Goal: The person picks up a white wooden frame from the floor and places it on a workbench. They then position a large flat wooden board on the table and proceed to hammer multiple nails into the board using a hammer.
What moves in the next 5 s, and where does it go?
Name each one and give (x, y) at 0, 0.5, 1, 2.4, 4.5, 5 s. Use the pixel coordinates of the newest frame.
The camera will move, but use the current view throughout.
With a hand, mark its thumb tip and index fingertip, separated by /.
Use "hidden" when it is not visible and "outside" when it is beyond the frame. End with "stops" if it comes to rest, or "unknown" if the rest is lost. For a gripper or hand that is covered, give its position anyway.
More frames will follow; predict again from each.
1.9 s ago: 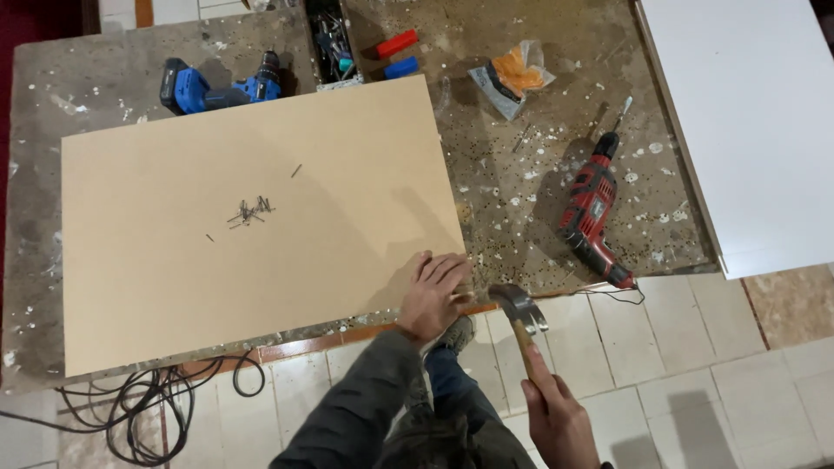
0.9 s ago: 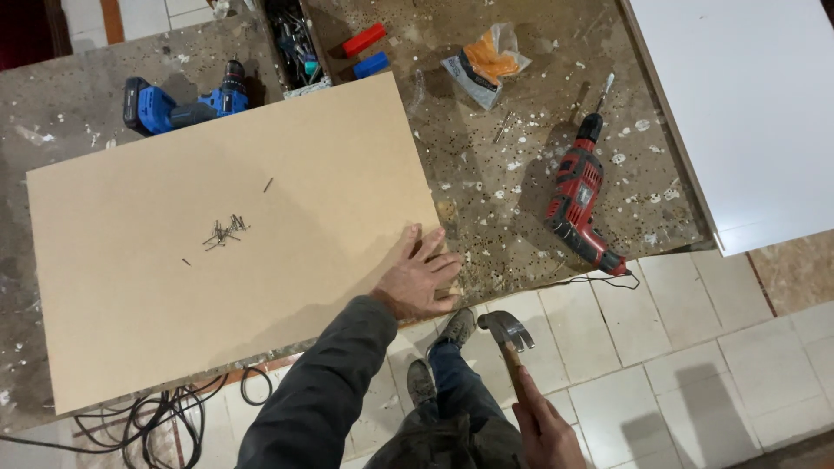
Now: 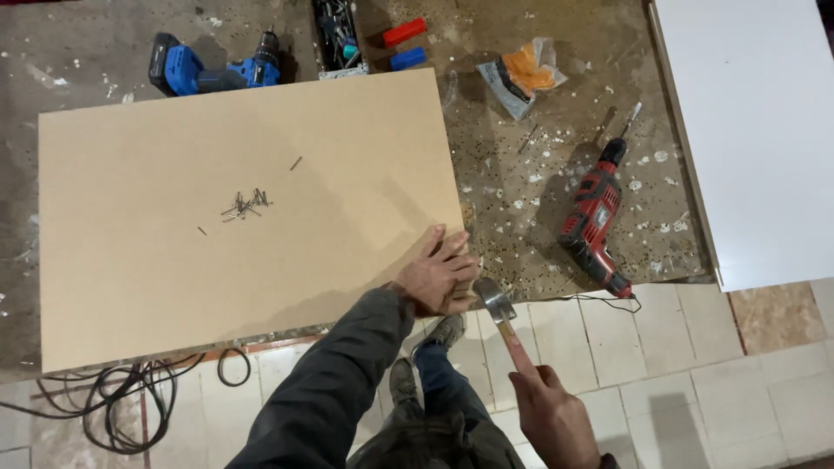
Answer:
small steel nail: (296, 163) (296, 163) (296, 163) (296, 163) (296, 163) (279, 184)
left hand: (469, 301)/(472, 274) (470, 304)/(472, 273) (472, 306)/(475, 274) (474, 311)/(475, 264) (260, 201)/(254, 189) (268, 193)/(261, 178)

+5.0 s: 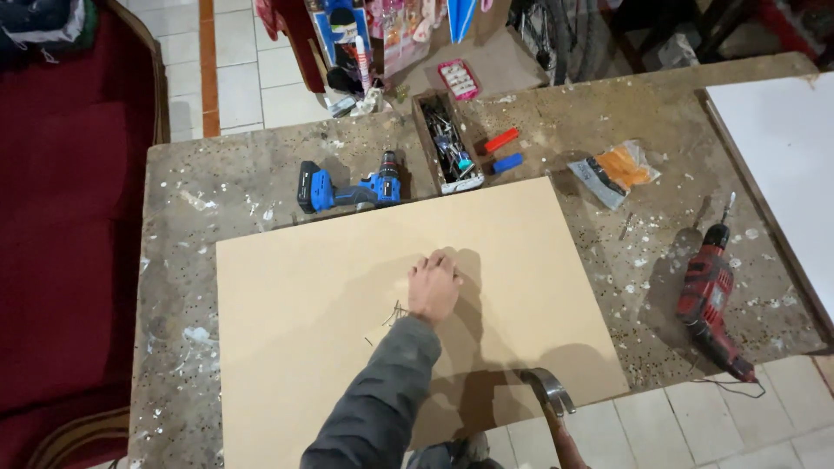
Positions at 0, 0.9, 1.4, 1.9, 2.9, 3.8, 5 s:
small steel nail: (456, 274) hidden hidden outside (293, 453) (297, 443) (292, 464)
left hand: (461, 282)/(453, 269) (340, 436)/(337, 420) outside outside outside (282, 466)/(286, 461) outside/(279, 440)

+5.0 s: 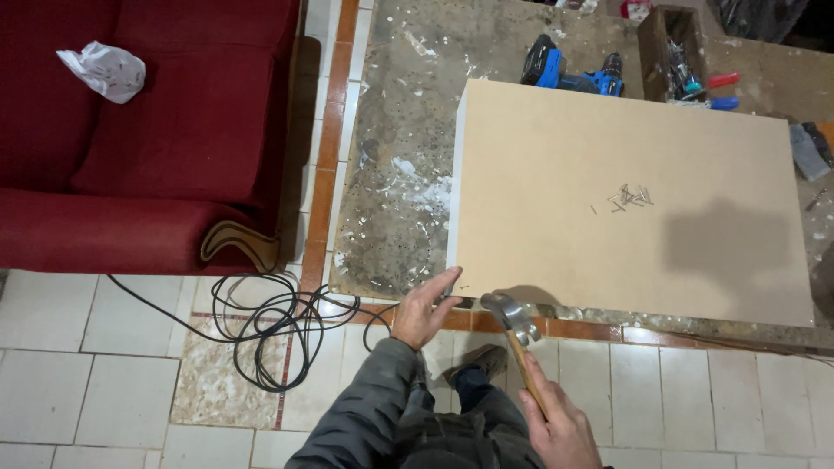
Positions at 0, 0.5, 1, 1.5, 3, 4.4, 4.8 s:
claw hammer with wooden handle: (526, 362) (520, 358) (513, 355) (512, 352) (512, 350) (565, 326) (569, 313)
left hand: (459, 300)/(453, 268) (457, 301)/(462, 278) (463, 305)/(468, 272) (464, 306)/(472, 275) (462, 314)/(465, 256) (418, 144)/(414, 139) (475, 122)/(471, 100)
right hand: (522, 396)/(532, 355) (517, 390)/(527, 346) (512, 385)/(517, 342) (514, 382)/(519, 340) (508, 372)/(513, 333) (553, 370)/(546, 319) (556, 358)/(550, 314)

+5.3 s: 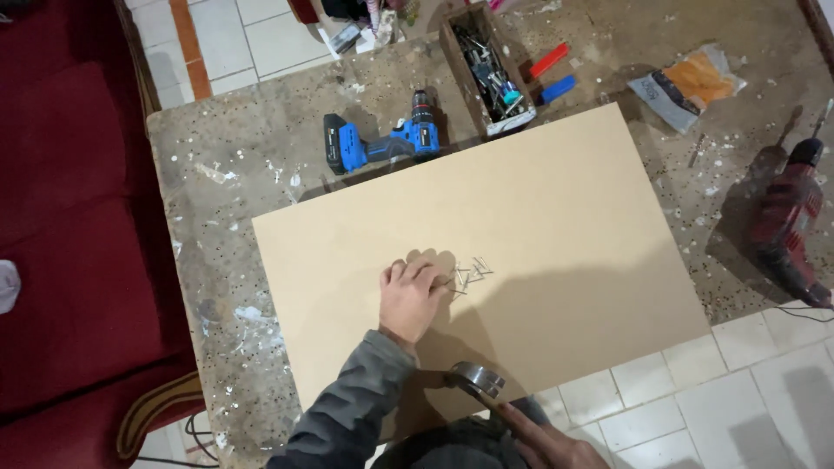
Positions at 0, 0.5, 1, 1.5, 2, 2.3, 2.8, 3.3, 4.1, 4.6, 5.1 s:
claw hammer with wooden handle: (513, 417) (590, 393) (628, 381) (599, 320) (567, 323) (567, 323) (567, 323) (567, 323) (562, 338) (636, 260) (716, 175)
small steel nail: hidden hidden (438, 273) (493, 258) (409, 247) hidden hidden hidden hidden (608, 120) (622, 114)
left hand: (445, 287)/(440, 274) (461, 304)/(454, 278) (446, 282)/(441, 268) (486, 267)/(485, 254) (409, 250)/(401, 246) (431, 259)/(434, 253) (309, 278)/(306, 274) (250, 306)/(244, 296) (464, 195)/(462, 186) (605, 124)/(601, 121) (618, 120)/(617, 113)
right hand: (522, 448)/(505, 401) (593, 425)/(565, 377) (621, 407)/(590, 366) (576, 337)/(563, 306) (604, 221)/(612, 196) (600, 201)/(609, 182) (607, 167)/(612, 153) (612, 159)/(621, 142) (611, 354)/(595, 340) unknown

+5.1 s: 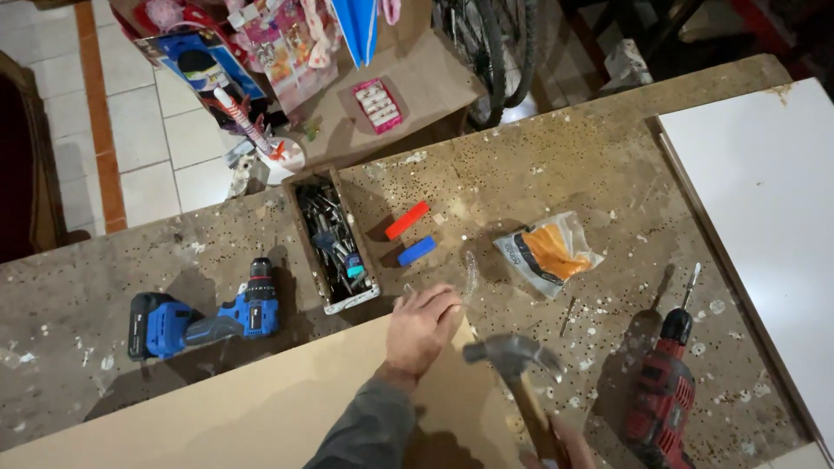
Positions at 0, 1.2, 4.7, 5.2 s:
claw hammer with wooden handle: (530, 406) (520, 368) (481, 373) (489, 367)
right hand: (526, 443)/(548, 410) (517, 399)/(518, 352) (516, 369)/(515, 357) (509, 358)/(520, 355)

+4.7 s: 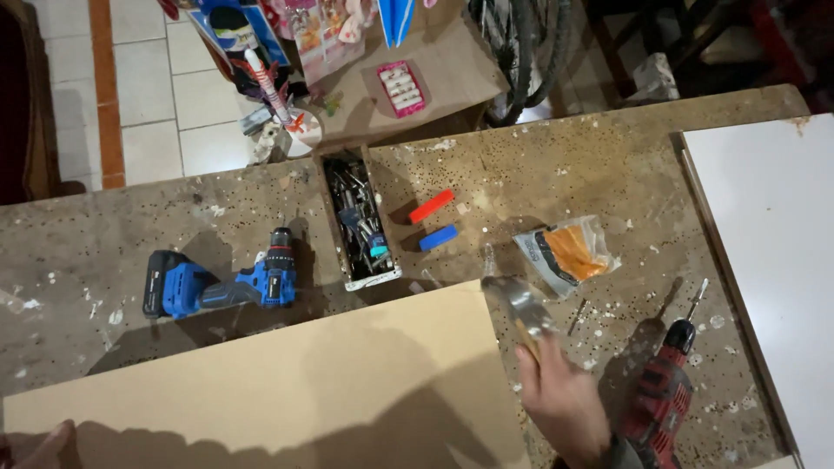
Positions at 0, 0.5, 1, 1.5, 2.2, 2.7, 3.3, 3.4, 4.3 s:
claw hammer with wooden handle: (537, 349) (535, 343) (523, 341) (531, 341) (536, 332) (520, 320) (517, 363) (505, 416) outside
right hand: (530, 358)/(530, 347) (520, 348)/(529, 346) (510, 342)/(520, 328) (516, 339)/(524, 317) (521, 334)/(534, 315) (504, 317)/(519, 299) (501, 367)/(511, 367) (490, 423)/(505, 412) outside

